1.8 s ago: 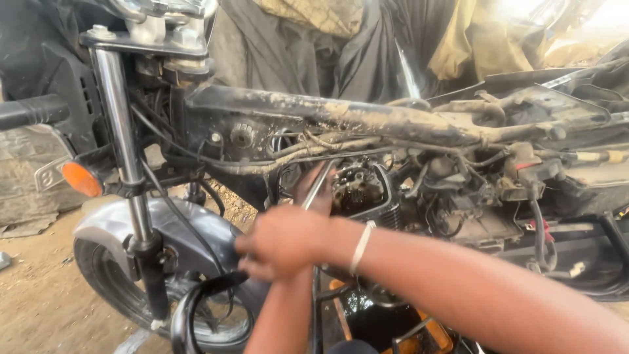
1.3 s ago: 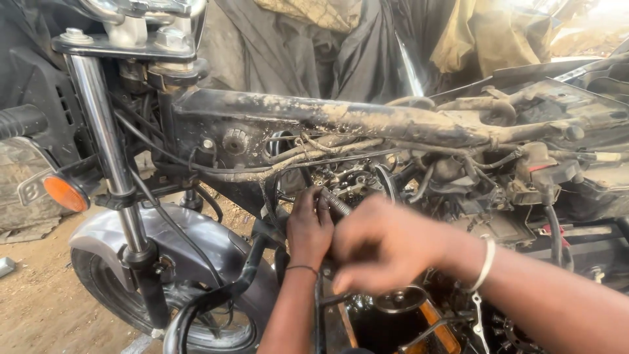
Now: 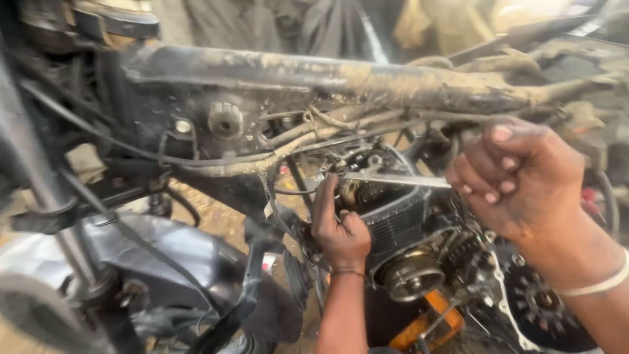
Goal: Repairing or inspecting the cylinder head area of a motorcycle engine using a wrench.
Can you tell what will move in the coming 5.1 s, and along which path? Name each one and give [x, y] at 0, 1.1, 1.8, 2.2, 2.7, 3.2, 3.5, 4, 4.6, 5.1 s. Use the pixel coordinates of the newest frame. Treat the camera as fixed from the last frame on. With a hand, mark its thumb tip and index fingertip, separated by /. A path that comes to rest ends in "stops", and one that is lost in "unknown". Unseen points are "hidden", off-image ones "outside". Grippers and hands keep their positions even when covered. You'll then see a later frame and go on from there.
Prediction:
silver combination wrench: [408, 181] [434, 186] [490, 152] [464, 146] [427, 160] [406, 160] [402, 162] [421, 162] [434, 178] [409, 157]
left hand: [341, 210]/[333, 174] [373, 183]/[353, 161] [374, 177]/[365, 166] [375, 193]/[372, 173] [368, 203]/[339, 177] [361, 205]/[333, 174] [360, 205]/[331, 174] [371, 196]/[339, 164] [366, 188]/[348, 171] [335, 170]/[323, 188]
right hand: [495, 131]/[519, 168] [535, 154]/[539, 195] [533, 107]/[542, 138] [550, 34]/[545, 73] [529, 85]/[535, 120] [519, 90]/[524, 127] [520, 99]/[524, 137] [550, 115]/[545, 160] [566, 123]/[558, 165] [494, 116]/[497, 150]

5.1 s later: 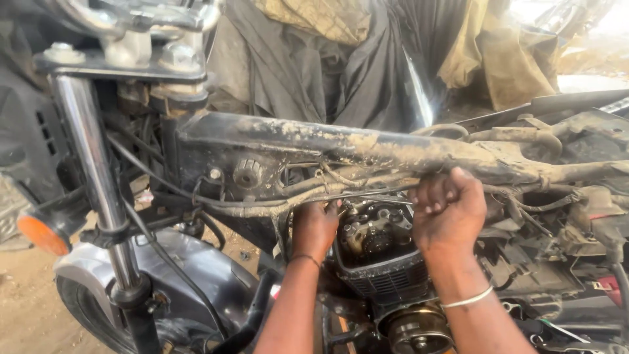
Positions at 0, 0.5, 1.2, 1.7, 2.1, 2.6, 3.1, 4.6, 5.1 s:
silver combination wrench: [387, 200] [397, 194] [382, 195] [369, 185] [364, 184] [364, 190] [368, 192] [456, 207] [472, 200]
left hand: [339, 202]/[329, 216] [325, 207]/[333, 192] [330, 240]/[323, 212] [317, 236]/[311, 221] [318, 235]/[309, 218] [322, 235]/[312, 218] [330, 234]/[321, 219] [375, 235]/[374, 213] [379, 233]/[384, 211]
right hand: [456, 174]/[456, 202] [485, 150]/[472, 176] [479, 155]/[458, 179] [447, 144]/[435, 162] [439, 150]/[425, 164] [439, 159]/[425, 174] [446, 166]/[435, 184] [596, 161]/[595, 185] [594, 131]/[592, 159]

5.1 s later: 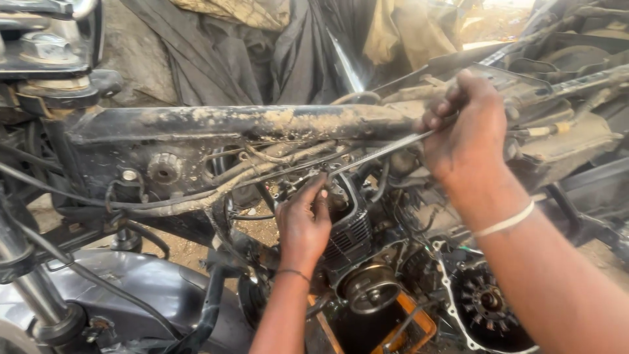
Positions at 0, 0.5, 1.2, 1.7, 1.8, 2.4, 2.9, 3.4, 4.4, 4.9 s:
silver combination wrench: [387, 149] [375, 166] [362, 162] [361, 170] [361, 175] [381, 170] [403, 148] [398, 145] [383, 154] [386, 150]
left hand: [322, 194]/[324, 174] [328, 206]/[321, 180] [323, 206]/[314, 174] [325, 206]/[315, 176] [327, 207]/[316, 177] [324, 202]/[321, 179] [335, 209]/[331, 182] stops
right hand: [461, 79]/[460, 100] [443, 104]/[445, 135] [433, 114]/[434, 138] [435, 130]/[435, 157] [437, 137]/[436, 165] [463, 127]/[462, 157] [468, 88]/[460, 105] [473, 67]/[461, 83] [453, 84]/[455, 101] [473, 87]/[467, 96]

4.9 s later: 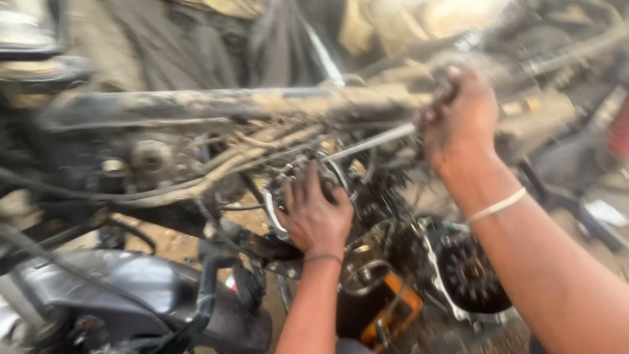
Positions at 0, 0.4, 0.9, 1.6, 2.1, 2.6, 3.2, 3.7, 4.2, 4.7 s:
silver combination wrench: [378, 140] [400, 132] [351, 169] [325, 176] [319, 177] [318, 180] [325, 162] [317, 163] [298, 168] [285, 172]
left hand: [333, 197]/[311, 168] [304, 205]/[292, 186] [301, 208]/[295, 192] [288, 220]/[276, 194] [287, 222]/[271, 193] [284, 216]/[267, 193] [277, 182]/[279, 173] [277, 180]/[279, 171] [277, 199]/[273, 190] [279, 218]/[264, 199]
right hand: [455, 78]/[450, 86] [490, 62]/[485, 77] [428, 103]/[429, 121] [383, 121]/[383, 141] [380, 124]/[377, 145] [385, 126]/[384, 150] [389, 128]/[385, 143] [370, 126]/[366, 153] [352, 139]/[354, 167] [346, 142]/[346, 169]

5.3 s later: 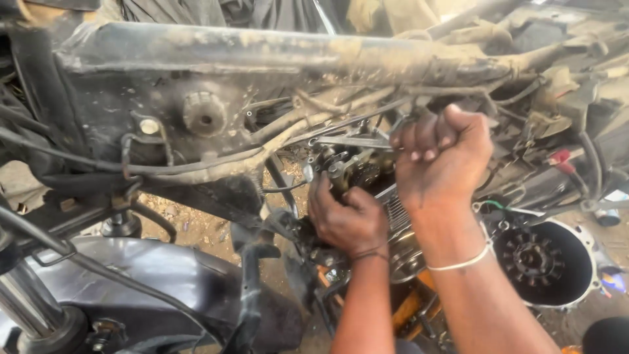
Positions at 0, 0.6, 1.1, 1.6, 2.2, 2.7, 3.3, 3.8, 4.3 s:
silver combination wrench: [369, 143] [426, 119] [442, 110] [438, 127] [422, 108] [397, 124] [373, 139] [430, 157] [416, 158]
left hand: [345, 188]/[323, 171] [347, 141]/[337, 141] [351, 146]/[349, 127] [357, 141]/[352, 131] [355, 208]/[351, 208] unknown
right hand: [455, 106]/[450, 141] [514, 86]/[507, 119] [521, 65]/[510, 90] [505, 120]/[502, 146] [479, 165]/[500, 154] unknown

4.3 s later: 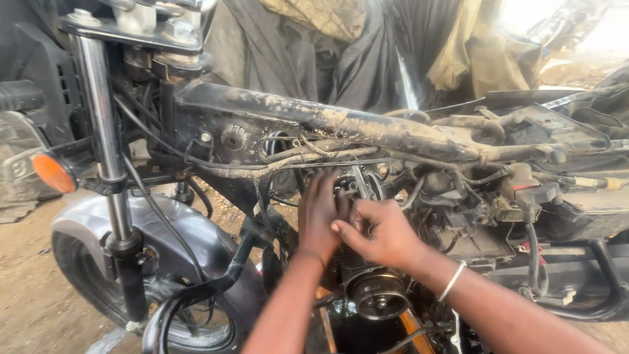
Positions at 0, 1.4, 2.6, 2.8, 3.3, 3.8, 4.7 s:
silver combination wrench: [362, 187] [400, 178] [376, 200] [378, 206] [380, 190] [394, 193] [422, 188]
left hand: [339, 191]/[332, 174] [348, 176]/[351, 171] [346, 182]/[343, 184] [344, 184]/[347, 176] [372, 190]/[366, 181] [374, 188]/[374, 179] [366, 186]/[364, 188]
right hand: [339, 228]/[362, 233] [460, 140]/[459, 151] [382, 163]/[386, 191] [461, 147]/[442, 168] [380, 207]/[382, 218] [405, 216]/[408, 205] [451, 176]/[448, 171]

